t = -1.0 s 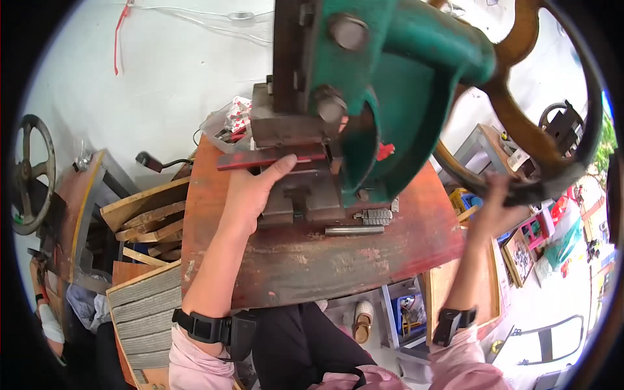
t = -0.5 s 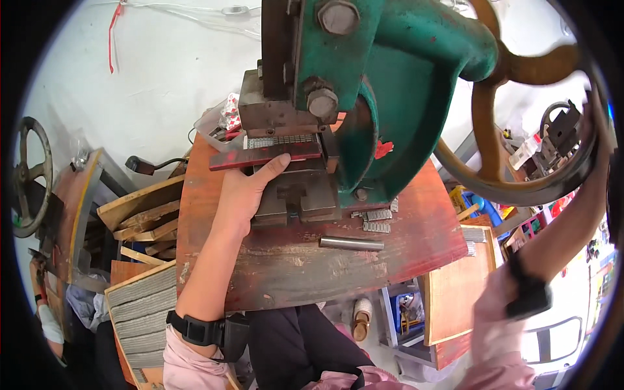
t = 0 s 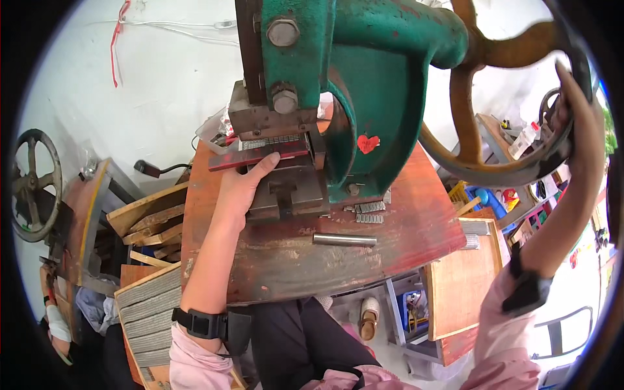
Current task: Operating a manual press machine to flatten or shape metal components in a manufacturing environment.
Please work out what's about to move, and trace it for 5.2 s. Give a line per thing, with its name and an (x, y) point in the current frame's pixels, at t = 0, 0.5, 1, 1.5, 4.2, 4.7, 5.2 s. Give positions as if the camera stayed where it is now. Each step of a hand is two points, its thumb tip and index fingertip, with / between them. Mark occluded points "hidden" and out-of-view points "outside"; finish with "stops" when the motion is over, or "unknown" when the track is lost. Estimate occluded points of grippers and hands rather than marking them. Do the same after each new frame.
red flat metal bar: (258, 155) (259, 154) (260, 152) (262, 155) (255, 239) (253, 251) (253, 251)
large spoked press handwheel: (492, 68) (487, 64) (484, 61) (484, 66) hidden hidden (493, 89)
steel cylinder rod: (344, 240) (344, 240) (344, 240) (353, 245) (460, 285) stops
block of silver metal links: (282, 139) (282, 139) (282, 139) (282, 139) (282, 139) (279, 140) (235, 166)
left hand: (275, 156)/(256, 147) (278, 155)/(261, 148) (277, 153)/(264, 148) (272, 157)/(258, 149) (247, 245)/(226, 225) (274, 156)/(257, 133) (239, 173)/(220, 159)

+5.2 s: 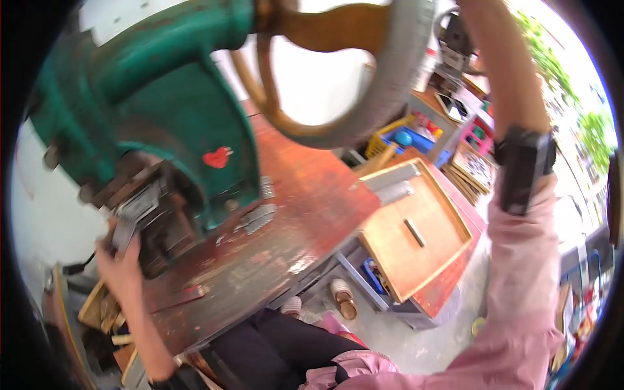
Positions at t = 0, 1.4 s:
large spoked press handwheel: (312, 34) (271, 57)
steel cylinder rod: (414, 232) (236, 255)
block of silver metal links: (124, 234) (261, 279)
left hand: (133, 236)/(117, 230) (271, 285)/(235, 259)
right hand: outside (250, 261)/(248, 236)

